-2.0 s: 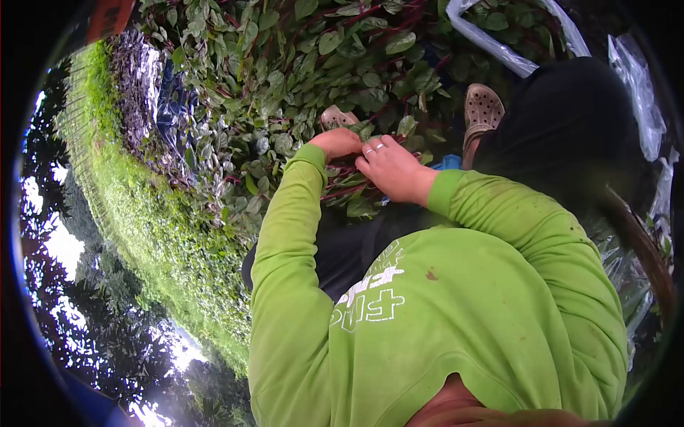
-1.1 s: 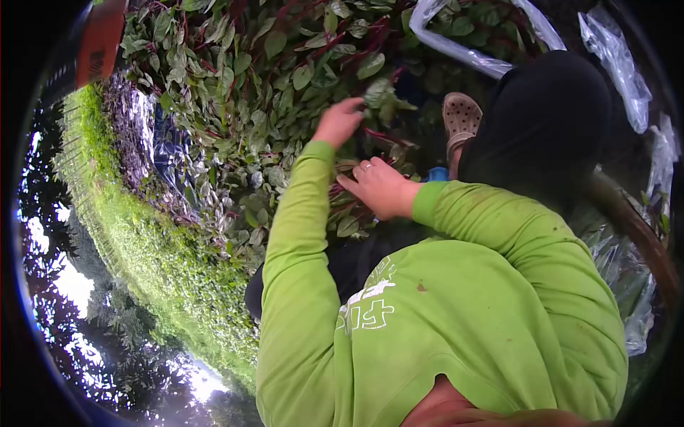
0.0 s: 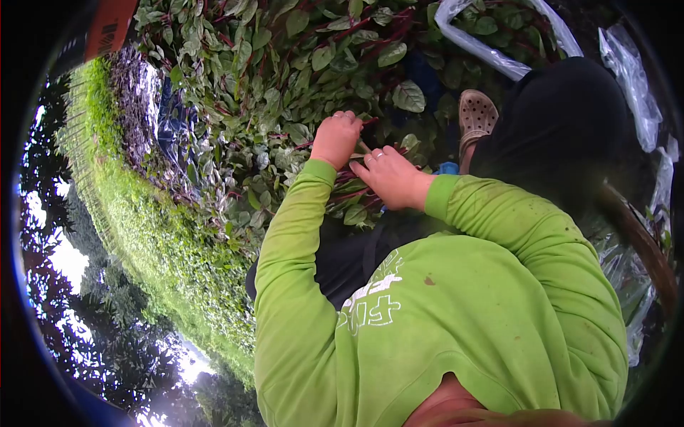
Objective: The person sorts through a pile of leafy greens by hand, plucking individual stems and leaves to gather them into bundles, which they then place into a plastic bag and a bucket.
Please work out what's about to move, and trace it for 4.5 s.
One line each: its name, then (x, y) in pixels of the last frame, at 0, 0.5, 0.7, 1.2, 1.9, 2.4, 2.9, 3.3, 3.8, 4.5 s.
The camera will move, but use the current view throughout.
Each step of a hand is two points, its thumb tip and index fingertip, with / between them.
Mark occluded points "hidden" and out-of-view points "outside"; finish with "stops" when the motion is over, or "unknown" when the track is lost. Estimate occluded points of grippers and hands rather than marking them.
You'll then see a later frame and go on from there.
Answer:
bunch of red-stemmed leafy greens: (351, 189) (346, 186) (339, 188) (348, 193) (340, 193) (342, 190) (335, 190) (334, 191) (334, 191) (343, 189)
left hand: (358, 131)/(354, 127) (280, 110)/(290, 108) (269, 121)/(268, 119) (363, 157)/(367, 154) (319, 163)/(311, 150) (319, 122)/(316, 117) (228, 101)/(243, 97) (234, 122)/(241, 114) (229, 131)/(229, 119) (300, 138)/(291, 130)

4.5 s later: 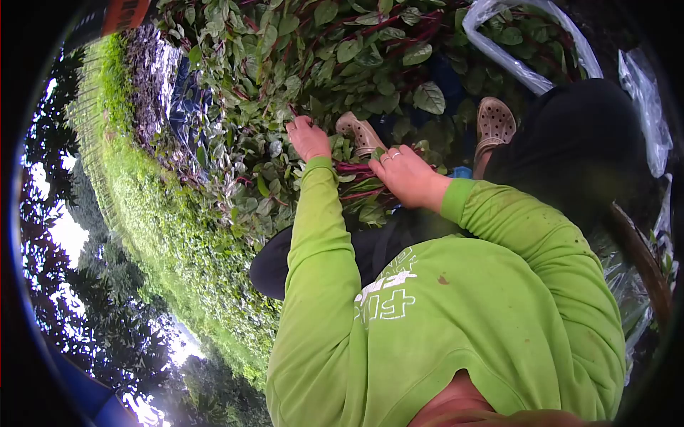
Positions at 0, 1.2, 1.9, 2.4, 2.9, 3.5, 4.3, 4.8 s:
left hand: (317, 129)/(309, 120) (380, 151)/(389, 149) (322, 127)/(324, 113) (422, 139)/(414, 147) (305, 126)/(288, 126) (389, 95)/(395, 92) (370, 119)/(367, 119) (297, 96)/(305, 98)
right hand: (396, 183)/(380, 164) (392, 184)/(379, 166) (389, 187)/(371, 166) (381, 189)/(365, 169) (386, 185)/(375, 169) (393, 183)/(376, 163) (400, 200)/(374, 163) unknown

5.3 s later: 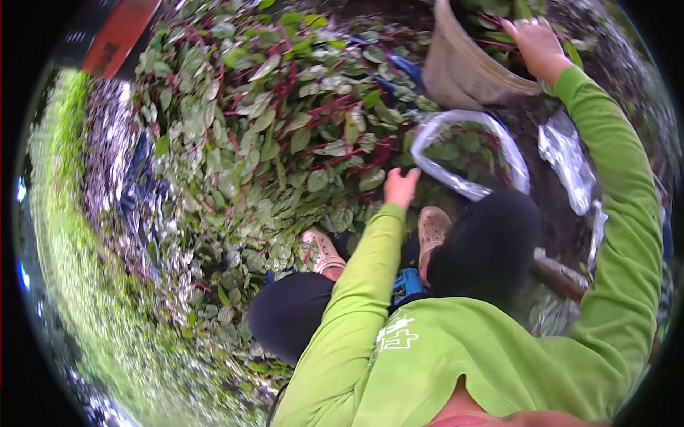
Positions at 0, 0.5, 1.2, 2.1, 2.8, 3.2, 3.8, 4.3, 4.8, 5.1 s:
bunch of red-stemmed leafy greens: (508, 27) (484, 20) (528, 11) (436, 90) (458, 150) (455, 146) (463, 156) stops
clear plastic bag with rolled rim: (470, 156) (468, 158) (474, 160) (474, 183) (471, 161) (460, 166) stops
left hand: (415, 171)/(399, 169) (425, 160)/(410, 156) (426, 154)/(419, 148) (424, 166)/(427, 150) (431, 126)/(435, 104) (427, 116)/(422, 120) (472, 210)/(466, 219) (489, 223)/(481, 236) (357, 203)/(358, 194) (360, 216)/(360, 204)
right hand: (531, 49)/(504, 17) (499, 70)/(494, 63) (597, 10)/(593, 0) (487, 141)/(483, 84) (477, 214)/(466, 202) (475, 214)/(460, 197) (475, 214)/(460, 198) (476, 200)/(464, 186) (456, 197)/(441, 182) (385, 206)/(380, 195)

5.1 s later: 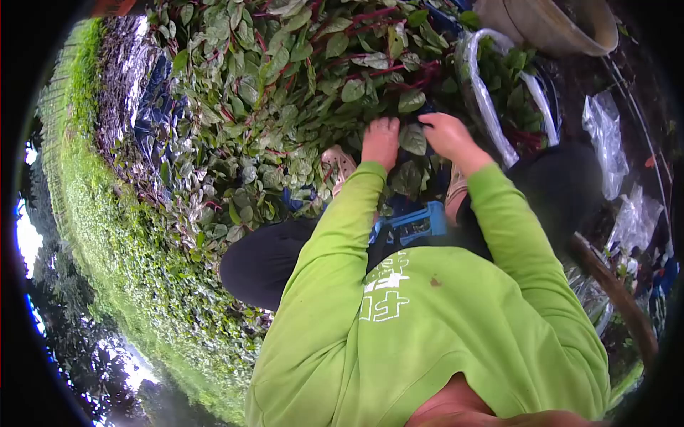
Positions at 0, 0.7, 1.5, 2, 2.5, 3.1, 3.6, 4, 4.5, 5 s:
bunch of red-stemmed leafy greens: hidden (371, 154) (395, 199) (393, 189) (389, 204) (394, 186) (381, 187) (379, 189) (386, 180) (374, 194)
left hand: (393, 136)/(395, 122) (327, 186)/(326, 178) (351, 149)/(352, 137) (390, 133)/(395, 128) (381, 122)/(378, 116) (377, 142)/(384, 128) (349, 141)/(350, 143) (351, 149)/(347, 147) (388, 167)/(385, 164) (304, 172)/(291, 163)
right hand: (423, 127)/(418, 116) (374, 153)/(378, 157) (419, 197)/(416, 192) (404, 183)/(405, 179) (404, 194)/(403, 191) (413, 179)/(413, 175) (406, 183)/(404, 179) (406, 184)/(402, 178) (404, 183)/(400, 179) (393, 198)/(390, 193)

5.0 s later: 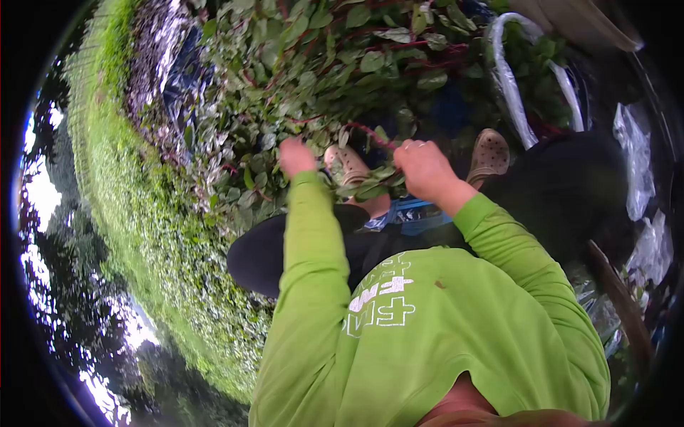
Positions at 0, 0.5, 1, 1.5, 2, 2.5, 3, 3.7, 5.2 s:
bunch of red-stemmed leafy greens: (383, 165) (428, 152) (427, 152) (424, 150) (412, 162) (384, 152) (398, 142) (400, 146) (385, 144)
left hand: (320, 142)/(308, 132) (442, 78)/(442, 66) (436, 104)/(439, 94) (433, 136)/(435, 128) (449, 111)/(454, 127) (307, 92)/(295, 98) (401, 61)/(399, 56) (426, 36)/(418, 31) (373, 71)/(383, 62)
right hand: (402, 172)/(399, 166) (444, 150)/(444, 144) (444, 148)/(445, 139) (445, 152)/(446, 144) (428, 158)/(427, 150) (411, 166)/(409, 161) (421, 139)/(422, 136) (416, 146)/(414, 140) (416, 145)/(417, 140)

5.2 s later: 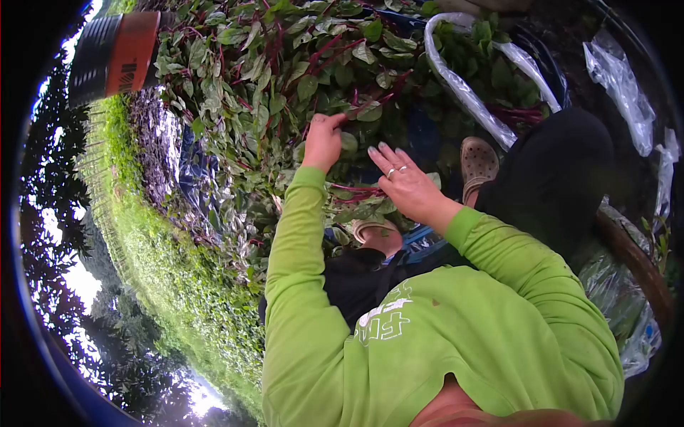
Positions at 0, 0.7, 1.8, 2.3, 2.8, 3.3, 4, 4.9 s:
bunch of red-stemmed leafy greens: (361, 197) (363, 198) (366, 226) (368, 224) (368, 208) (364, 224) (358, 238) (363, 248)
left hand: (336, 132)/(342, 121) (322, 119)/(315, 111) (370, 157)/(375, 147) (383, 145)/(379, 133) (370, 164)/(376, 154) (362, 201)/(373, 199) (368, 209)/(376, 203) (372, 207)/(373, 198)
right hand: (388, 189)/(388, 183) (400, 191)/(391, 187) (393, 219)/(391, 218) (398, 216)/(398, 213) (397, 197)/(398, 189) (388, 212)/(389, 210) (381, 225)/(377, 221) (386, 249)/(384, 247)

